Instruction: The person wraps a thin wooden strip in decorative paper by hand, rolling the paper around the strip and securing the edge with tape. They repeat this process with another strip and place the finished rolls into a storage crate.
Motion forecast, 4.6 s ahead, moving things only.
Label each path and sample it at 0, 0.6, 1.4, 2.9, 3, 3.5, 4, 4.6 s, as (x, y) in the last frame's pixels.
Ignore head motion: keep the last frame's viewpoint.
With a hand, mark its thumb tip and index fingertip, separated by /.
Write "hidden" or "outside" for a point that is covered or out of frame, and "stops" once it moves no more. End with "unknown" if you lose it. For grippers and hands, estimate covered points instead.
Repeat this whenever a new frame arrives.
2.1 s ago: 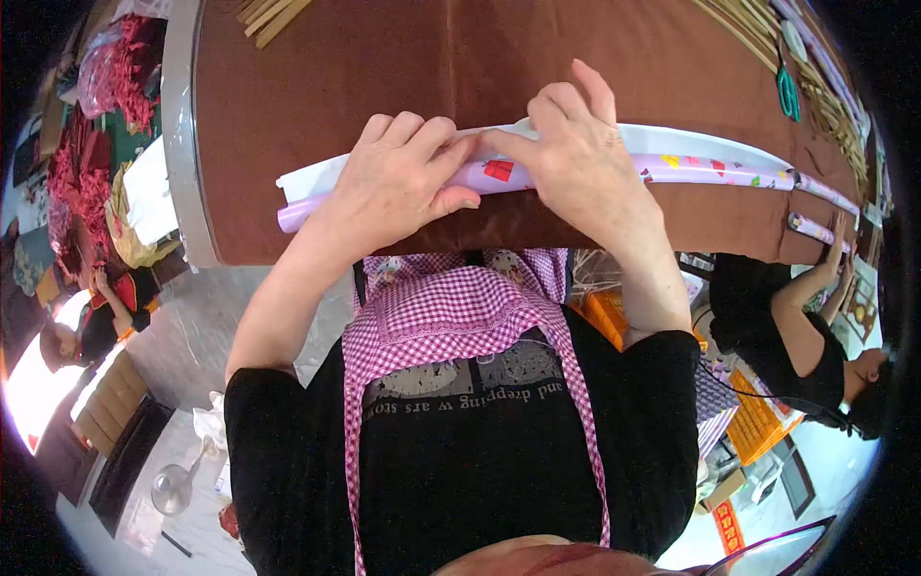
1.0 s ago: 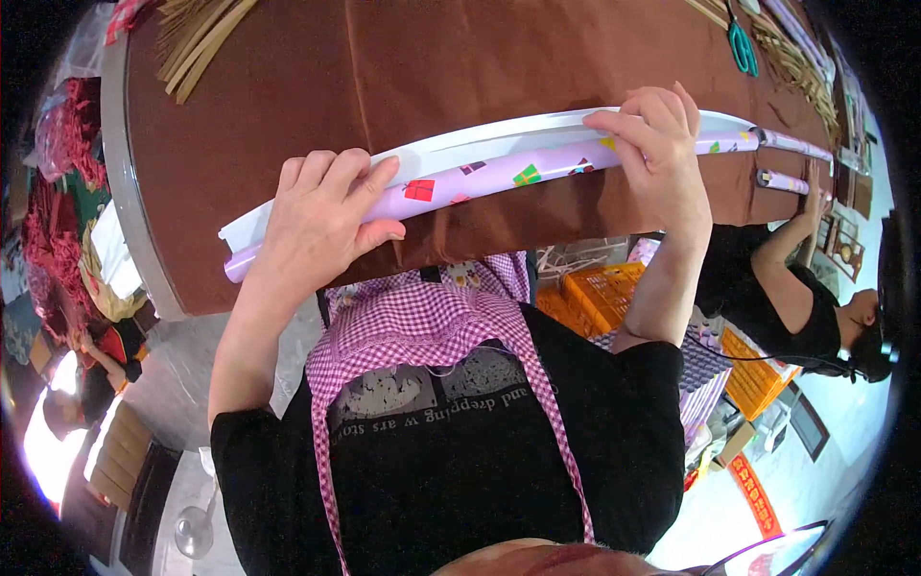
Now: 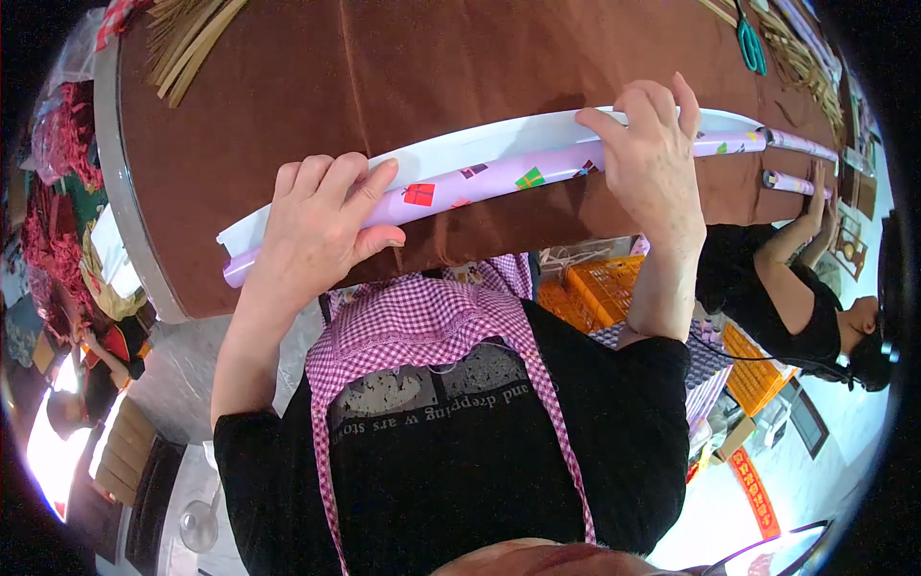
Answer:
purple patterned wrapping paper roll: (465, 180) (463, 179) (489, 156) (376, 199) (373, 202) (383, 197) (403, 200) (403, 201)
left hand: (396, 240)/(386, 169) (421, 234)/(411, 158) (539, 199)/(533, 136) (408, 210)/(397, 171) (411, 210)/(399, 172) (408, 214)/(399, 169) (402, 223)/(398, 169) (402, 228)/(398, 171)
right hand: (614, 133)/(589, 115) (619, 135)/(594, 111) (601, 132)/(588, 111) (436, 172)/(429, 157) (454, 171)/(428, 160) (599, 161)/(578, 146) (620, 166)/(601, 153) (615, 170)/(595, 148)

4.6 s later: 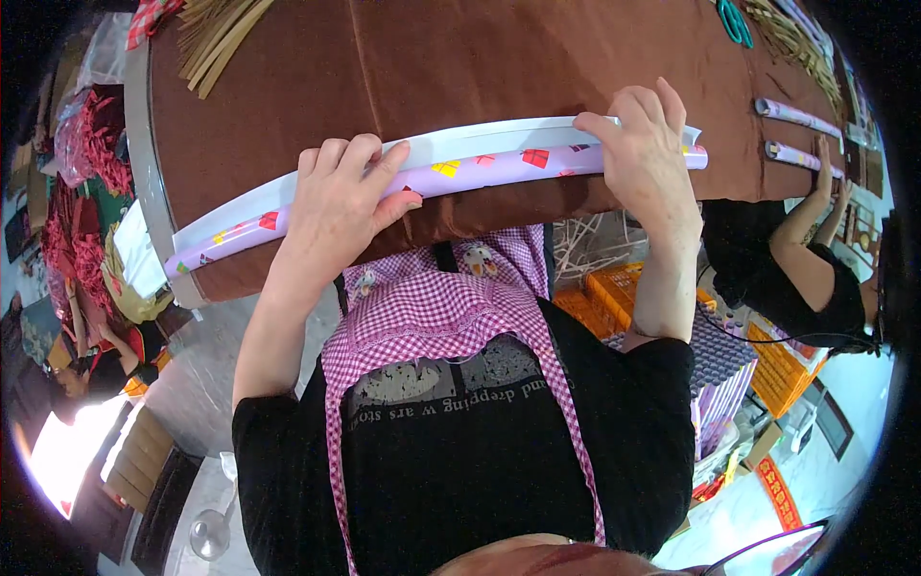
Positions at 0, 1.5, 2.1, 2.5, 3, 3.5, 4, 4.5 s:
purple patterned wrapping paper roll: (409, 177) (413, 172) (444, 163) (460, 161) (448, 165) (442, 167) (443, 168) (434, 170)
left hand: (409, 205)/(403, 150) (467, 183)/(472, 137) (546, 170)/(550, 123) (542, 175)/(547, 127) (553, 182)/(554, 128) stops
right hand: (608, 139)/(587, 121) (599, 141)/(581, 120) (582, 139)/(576, 122) (581, 141)/(575, 125) (625, 136)/(603, 121) (666, 139)/(653, 127) (667, 134)/(654, 125) (663, 135)/(649, 120)

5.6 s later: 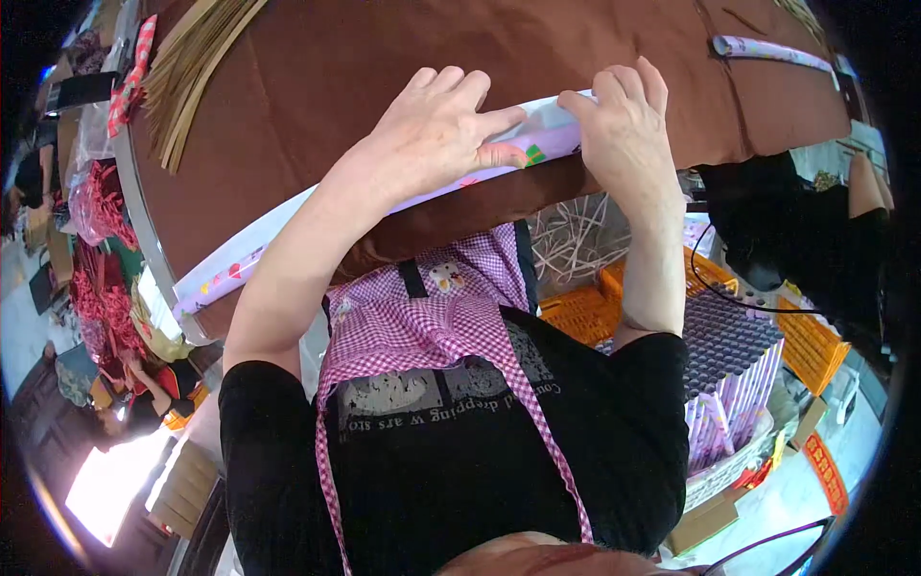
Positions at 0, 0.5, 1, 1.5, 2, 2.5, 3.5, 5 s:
purple patterned wrapping paper roll: (371, 200) (373, 196) (385, 190) (396, 187) (399, 188) (396, 189) (392, 190) (399, 171)
left hand: (515, 167)/(513, 115) (551, 160)/(541, 103) (557, 169)/(546, 111) (556, 176)/(545, 112) (558, 181)/(547, 115) (558, 181)/(544, 113) (582, 164)/(573, 105) (617, 95)/(612, 89)
right hand: (591, 115)/(571, 97) (583, 117)/(569, 95) (617, 114)/(594, 91) (650, 100)/(642, 92) (660, 103)/(652, 97) (651, 102)/(640, 93) (646, 105)/(633, 89) (644, 105)/(641, 83)

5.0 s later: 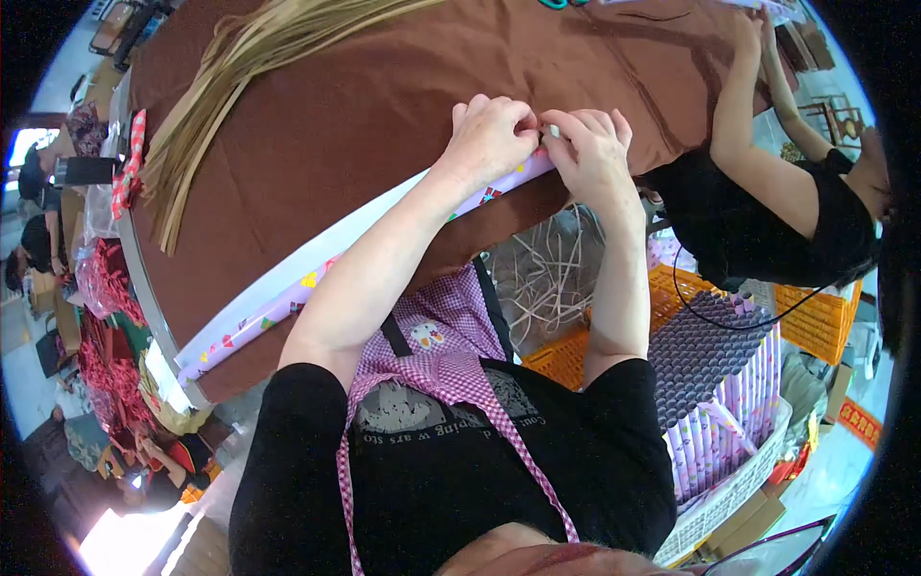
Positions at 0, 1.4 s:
small white tape roll: (554, 131) (566, 111)

